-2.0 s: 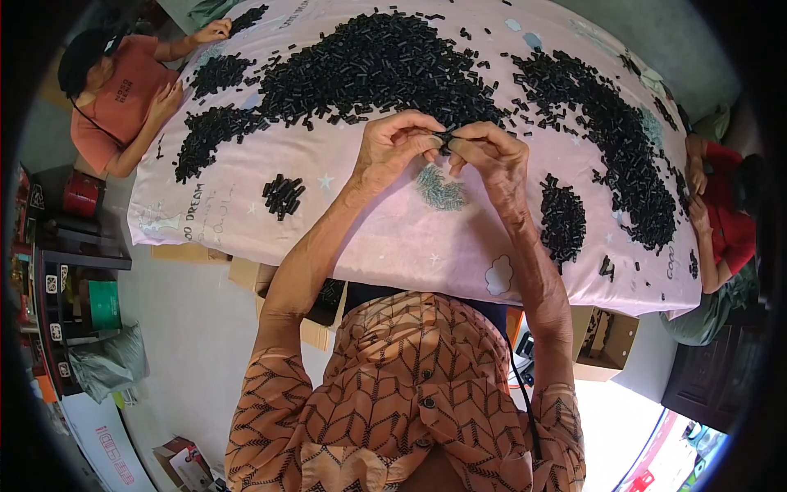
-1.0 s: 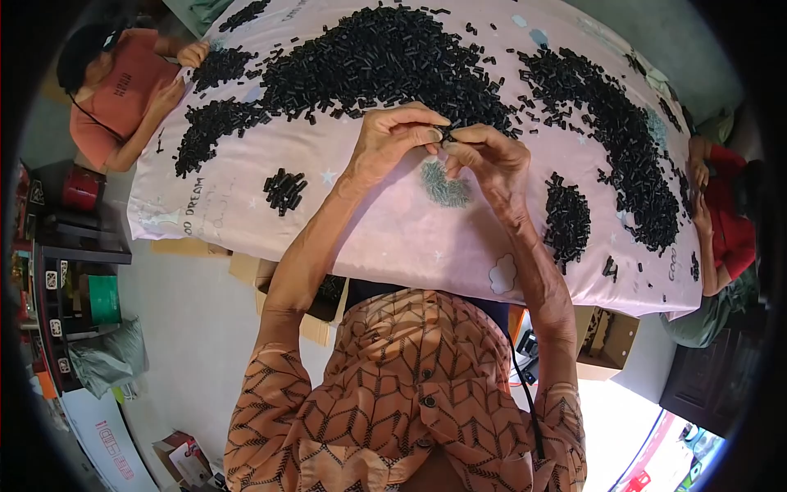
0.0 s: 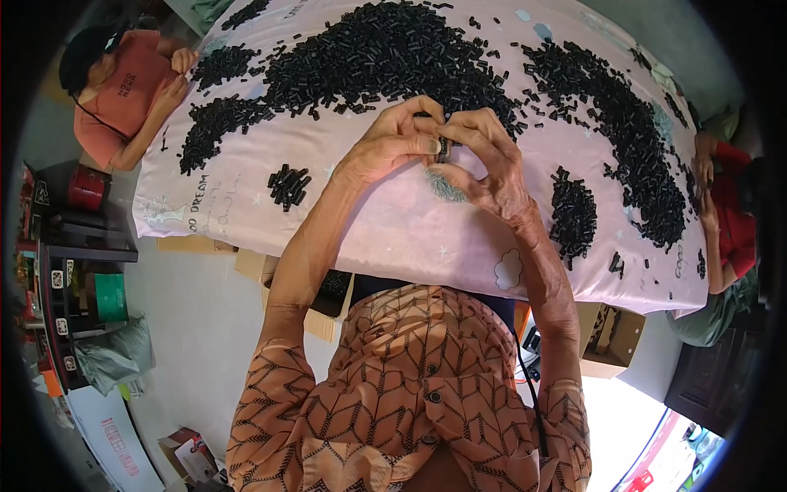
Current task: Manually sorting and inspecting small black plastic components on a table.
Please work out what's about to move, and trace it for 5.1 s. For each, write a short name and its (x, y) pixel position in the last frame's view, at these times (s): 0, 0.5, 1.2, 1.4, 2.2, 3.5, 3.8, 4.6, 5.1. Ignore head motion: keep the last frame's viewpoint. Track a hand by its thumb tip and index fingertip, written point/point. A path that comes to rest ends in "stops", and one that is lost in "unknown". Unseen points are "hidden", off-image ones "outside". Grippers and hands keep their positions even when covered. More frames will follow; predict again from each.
left hand: (435, 147)/(441, 121) (434, 150)/(442, 120) (426, 125)/(449, 121) (426, 121)/(452, 122) (331, 146)/(338, 136) (420, 112)/(429, 109) (407, 114)/(420, 110) (428, 121)/(434, 115) (436, 133)/(446, 126)
right hand: (436, 169)/(442, 127) (431, 173)/(438, 128) (438, 170)/(445, 137) (440, 168)/(445, 138) (466, 126)/(479, 108) (486, 136)/(474, 131) (494, 128)/(485, 125) (463, 137)/(469, 128) (463, 132)/(462, 130)

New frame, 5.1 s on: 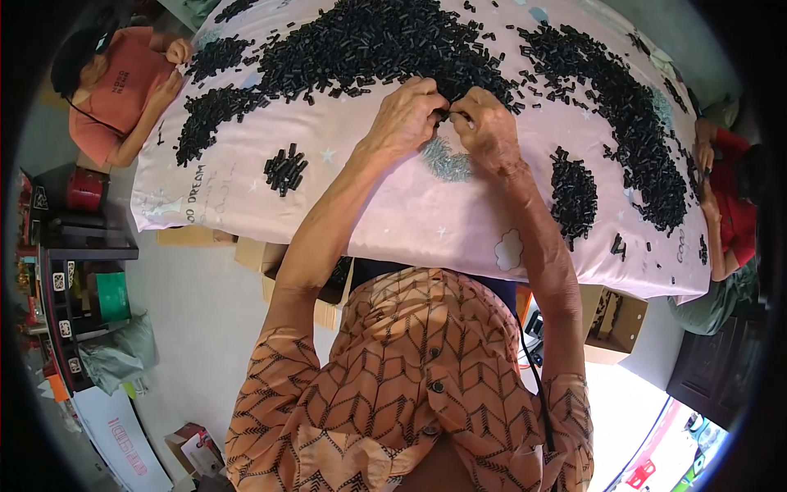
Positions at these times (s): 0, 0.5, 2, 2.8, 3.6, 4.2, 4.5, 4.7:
small black plastic component: (441, 114) (422, 115) (451, 102) (457, 103) (430, 76) (433, 75) (436, 86) (433, 85)
left hand: (431, 114)/(441, 107) (426, 107)/(431, 101) (444, 107)/(449, 91) (448, 107)/(454, 94) (419, 80)/(427, 69) (423, 80)/(430, 69) (426, 91)/(429, 79) (424, 86)/(429, 78)
right hand: (459, 113)/(458, 111) (456, 131)/(450, 130) (473, 104)/(471, 98) (470, 107)/(471, 103) (461, 122)/(458, 122) (441, 130)/(435, 125) stops

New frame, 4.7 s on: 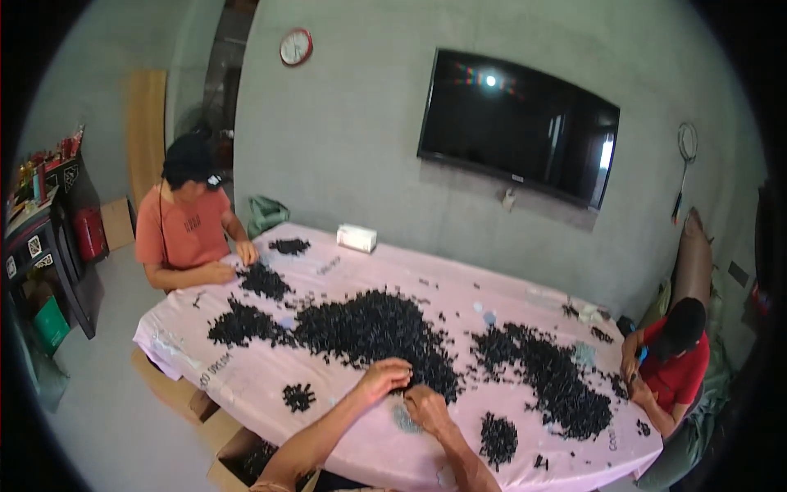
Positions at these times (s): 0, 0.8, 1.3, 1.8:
right hand: (408, 400)/(409, 397) (424, 391)/(424, 389) (430, 388)/(429, 384) (436, 384)/(434, 382)

